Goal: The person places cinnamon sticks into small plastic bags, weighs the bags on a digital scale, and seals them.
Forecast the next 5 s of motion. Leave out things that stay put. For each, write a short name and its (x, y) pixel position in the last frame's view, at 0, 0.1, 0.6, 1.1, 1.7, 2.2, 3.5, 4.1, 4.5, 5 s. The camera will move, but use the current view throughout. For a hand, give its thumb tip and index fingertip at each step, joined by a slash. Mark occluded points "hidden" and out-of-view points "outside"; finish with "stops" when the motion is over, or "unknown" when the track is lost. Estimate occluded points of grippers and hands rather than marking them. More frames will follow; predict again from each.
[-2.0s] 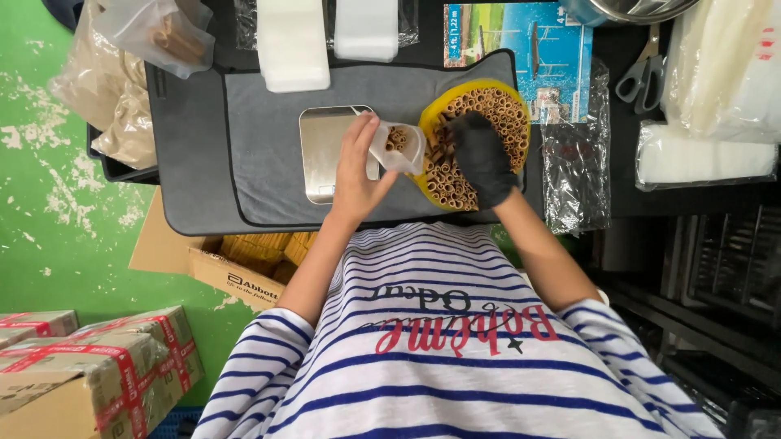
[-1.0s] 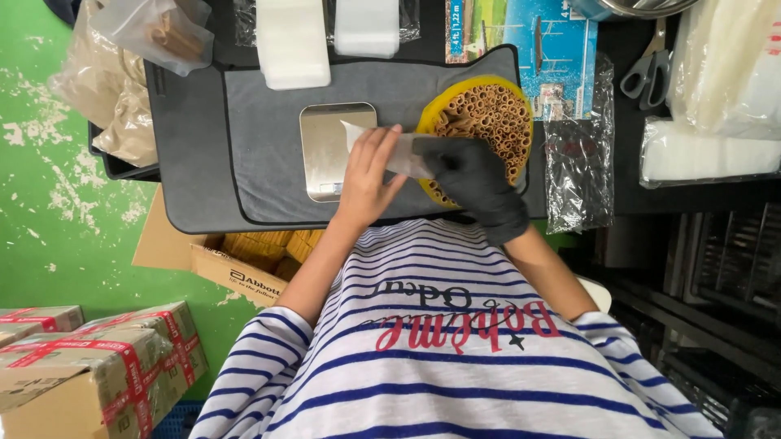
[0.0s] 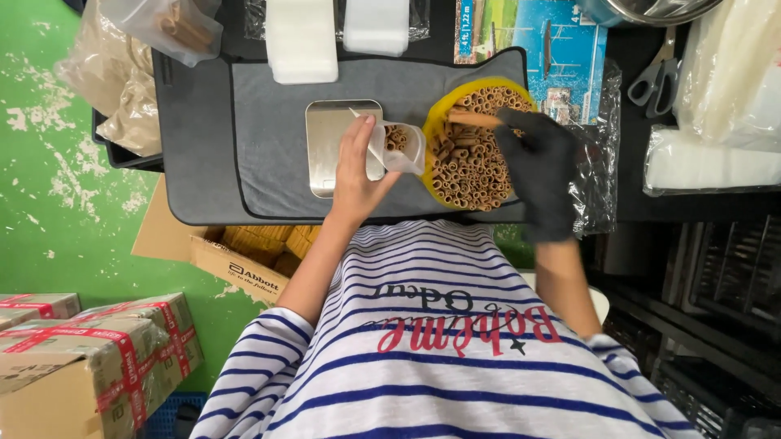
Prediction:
translucent pouch of cinnamon sticks: (395, 144) (399, 145) (406, 146) (495, 186) (469, 186) (450, 189) (335, 150) (336, 149) (334, 144) (336, 154)
cinnamon stick: (477, 119) (473, 147) (430, 141) hidden hidden hidden hidden hidden hidden hidden
cinnamon stick: hidden hidden hidden hidden hidden hidden hidden (493, 137) (456, 130) (456, 130)
left hand: (402, 164)/(372, 116) (402, 160)/(376, 114) (431, 169)/(415, 120) (503, 200)/(511, 143) (445, 188)/(434, 199) (426, 172)/(430, 185) (281, 184)/(259, 159) (376, 170)/(293, 130) (369, 154)/(296, 128) (357, 166)/(318, 145)
right hand: (497, 125)/(499, 109) (496, 162)/(509, 140) (441, 151)/(448, 135) (540, 180)/(544, 167) (513, 171)/(518, 153) (481, 184)/(473, 181) (448, 154)/(450, 151) (514, 140)/(521, 132) (487, 139)/(502, 113) (454, 152)/(456, 141)

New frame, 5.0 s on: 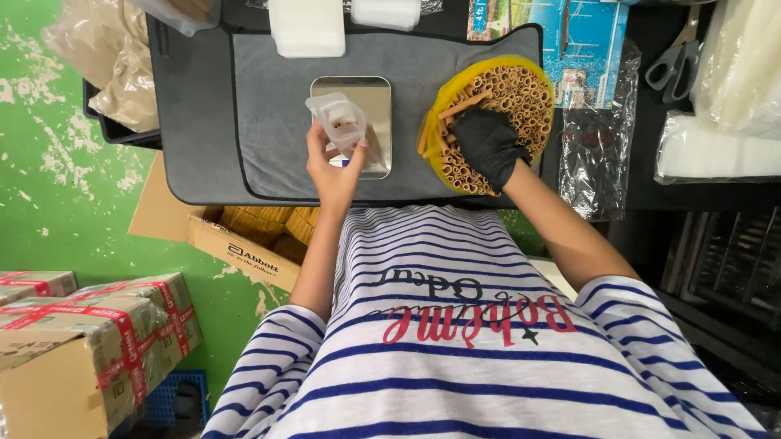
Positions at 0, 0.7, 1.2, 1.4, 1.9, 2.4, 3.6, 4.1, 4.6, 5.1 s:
translucent pouch of cinnamon sticks: (343, 127) (372, 128) (475, 142) (488, 147) (467, 165) (465, 156) (442, 163) (352, 116) (343, 117) (343, 117)
cinnamon stick: hidden hidden (581, 97) (556, 119) (481, 148) hidden hidden hidden hidden hidden
left hand: (365, 140)/(325, 116) (395, 143)/(352, 106) (480, 175)/(464, 110) (486, 180)/(476, 112) (449, 189)/(454, 173) (456, 175)/(466, 158) (451, 195)/(444, 167) (362, 129)/(357, 105) (337, 150)/(269, 97) (333, 157)/(255, 104)
right hand: (463, 130)/(466, 118) (482, 130)/(479, 126) (619, 110)/(626, 90) (609, 98)/(606, 87) (504, 120)/(511, 95) (507, 120)/(497, 114) (448, 133)/(439, 125) (574, 72)/(565, 63) (484, 137)/(540, 85) (471, 138)/(529, 89)

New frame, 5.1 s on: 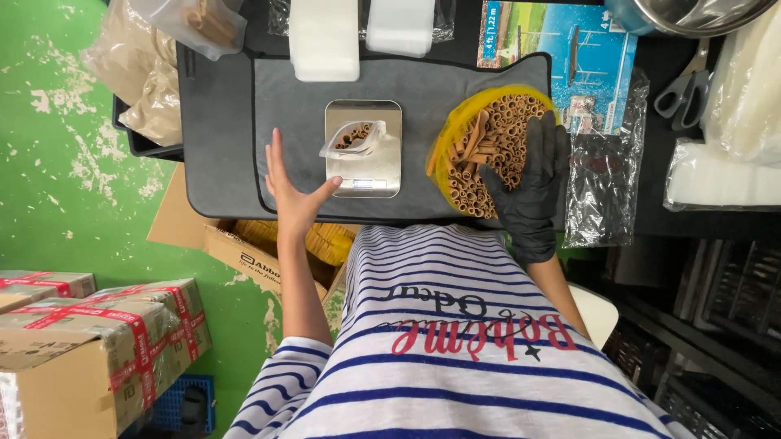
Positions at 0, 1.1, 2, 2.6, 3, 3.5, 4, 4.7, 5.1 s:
translucent pouch of cinnamon sticks: (354, 140) (388, 167) (366, 147) (304, 131) (193, 43) stops
empty translucent pouch: (400, 23) (400, 23) (400, 23) (400, 23) (400, 23) (400, 23) outside (443, 136) (412, 143)
left hand: (344, 178)/(272, 129) (395, 153)/(393, 144) (353, 142)/(364, 136) (274, 113)/(281, 117) (154, 60)/(155, 52) (404, 47)/outside (387, 19)/(387, 18) (474, 137)/(465, 152) (458, 146)/(445, 161)
right hand: (477, 163)/(533, 119) (419, 147)/(425, 139) (381, 152)/(388, 128) (331, 142)/(336, 74) (444, 128)/(475, 92) (496, 155)/(509, 133) (494, 163)/(500, 143) (452, 159)/(459, 153) (471, 141)/(476, 158)

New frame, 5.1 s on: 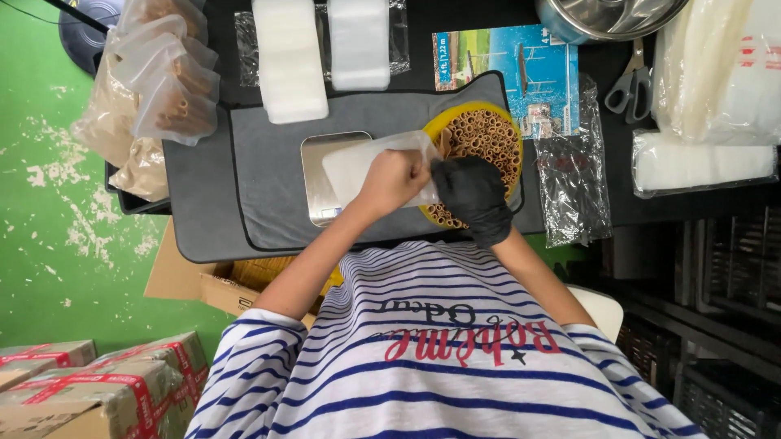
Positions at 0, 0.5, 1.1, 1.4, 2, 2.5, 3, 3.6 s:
empty translucent pouch: (378, 168) (389, 121) (377, 145) (416, 133) (424, 144) (420, 145) (423, 149) (418, 163)
left hand: (426, 166)/(415, 182) (416, 153)/(408, 167) (421, 176)/(420, 174) (419, 139)/(421, 136) (374, 135)/(361, 119) (369, 132)/(362, 122) (371, 134)/(368, 139) (357, 156)/(354, 151)
right hand: (436, 159)/(444, 175) (434, 159)/(436, 152) (431, 162)/(431, 158) (444, 156)/(445, 164) (439, 160)/(453, 177) (432, 176)/(447, 179) (425, 185)/(439, 177) (451, 180)/(457, 170)

